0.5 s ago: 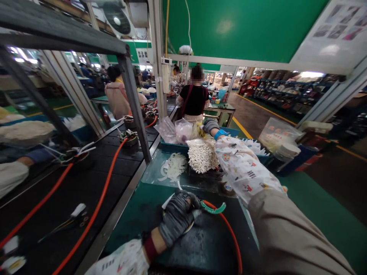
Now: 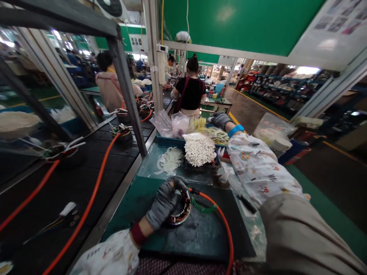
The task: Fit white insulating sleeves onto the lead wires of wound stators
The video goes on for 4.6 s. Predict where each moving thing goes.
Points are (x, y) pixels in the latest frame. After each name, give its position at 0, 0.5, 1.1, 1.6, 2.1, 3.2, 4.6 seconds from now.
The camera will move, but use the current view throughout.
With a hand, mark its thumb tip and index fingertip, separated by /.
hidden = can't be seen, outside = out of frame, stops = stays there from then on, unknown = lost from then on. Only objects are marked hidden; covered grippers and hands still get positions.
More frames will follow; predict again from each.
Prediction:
wound stator with orange cable: (177, 206) (178, 204) (178, 202) (181, 202) (183, 200) (172, 205) (174, 213)
yellow curved insulating strip: hidden (187, 172) (198, 184) (207, 193) (206, 194) hidden (181, 199)
left hand: (180, 190)/(183, 192) (174, 185)/(179, 179) (171, 188)/(174, 186) (190, 199)/(197, 195) (191, 202)/(199, 199) (177, 196)/(171, 193) (166, 240)/(162, 201)

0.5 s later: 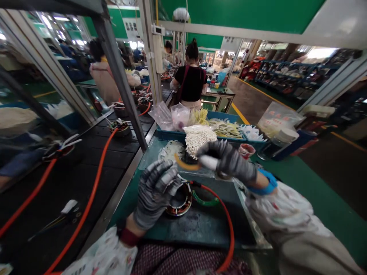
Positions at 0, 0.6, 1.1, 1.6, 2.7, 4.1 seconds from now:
wound stator with orange cable: (178, 198) (178, 196) (182, 195) (183, 193) (173, 198) (175, 206)
yellow curved insulating strip: (186, 166) (199, 178) (208, 187) (206, 187) hidden (182, 192)
left hand: (174, 179)/(178, 174) (171, 182)/(174, 180) (190, 193)/(198, 189) (192, 196)/(200, 192) (178, 189)/(172, 186) (167, 231)/(163, 195)
right hand: (199, 157)/(197, 154) (213, 210)/(217, 186) (205, 184)/(200, 183) (202, 188)/(200, 185) (168, 212)/(166, 205) (182, 221)/(174, 219)

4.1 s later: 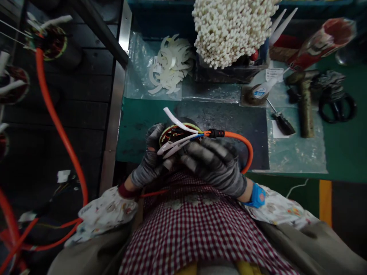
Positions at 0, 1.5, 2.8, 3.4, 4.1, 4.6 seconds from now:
wound stator with orange cable: (179, 141) (198, 143) (205, 140) (204, 141) (197, 141) (193, 142)
yellow curved insulating strip: (187, 125) (198, 130) (205, 127) (205, 130) (196, 129) (194, 129)
left hand: (173, 163)/(161, 130) (204, 163)/(188, 128) (204, 153)/(200, 125) (200, 152)/(195, 126) (199, 151)/(189, 122) (201, 154)/(187, 125)
right hand: (188, 155)/(179, 153) (196, 152)/(199, 131) (211, 151)/(199, 143) (205, 152)/(196, 135) (245, 132)/(241, 124) unknown

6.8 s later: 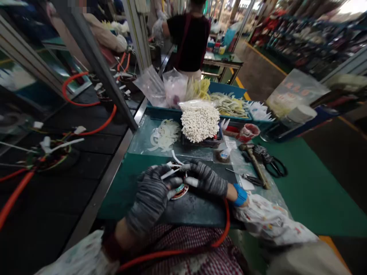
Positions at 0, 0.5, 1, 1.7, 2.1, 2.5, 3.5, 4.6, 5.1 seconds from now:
wound stator with orange cable: (174, 183) (160, 188) (162, 186) (164, 185) (162, 186) (159, 191) (161, 189) (166, 186) (163, 182)
thin white sleeve: hidden hidden hidden (178, 199) (171, 188) (164, 184) (170, 194) (182, 176) (176, 166)
left hand: (170, 184)/(173, 175) (160, 196)/(166, 195) (167, 198)/(166, 192) (168, 200)/(168, 195) (169, 203)/(169, 196) (169, 201)/(171, 194) (170, 203)/(171, 194) (164, 199)/(162, 197) (167, 197)/(161, 194)
right hand: (184, 181)/(177, 172) (174, 191)/(168, 190) (210, 137)/(214, 134) (201, 191)/(203, 190) (173, 212)/(168, 205) (160, 186)/(159, 188) (168, 212)/(165, 208) (177, 150)/(177, 145) (188, 145)/(191, 145)

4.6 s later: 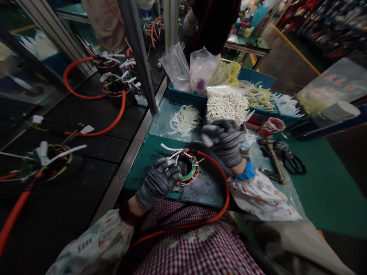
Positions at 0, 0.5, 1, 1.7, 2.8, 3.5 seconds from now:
thin white sleeve: (200, 160) (196, 151) stops
thin white sleeve: hidden hidden (199, 182) (195, 191) (187, 174) (188, 179)
right hand: (199, 135)/(198, 130) (214, 130)/(217, 130) (221, 178)/(225, 183) (215, 208)/(206, 207) (183, 169)/(180, 168) (188, 173)/(185, 172)

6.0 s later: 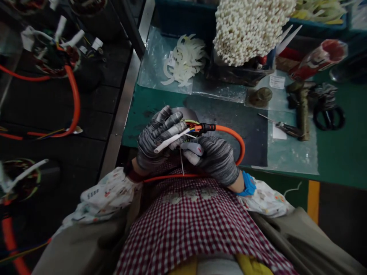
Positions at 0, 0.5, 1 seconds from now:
wound stator with orange cable: (183, 134) (201, 129) (211, 127)
thin white sleeve: (182, 162) (193, 159) (197, 154)
small white glue bottle: (194, 149) (219, 140) hidden
left hand: (180, 141)/(189, 127) (210, 127)/(219, 119) (222, 121)/(228, 117)
right hand: (180, 152)/(189, 151) (206, 141)/(208, 139) unknown

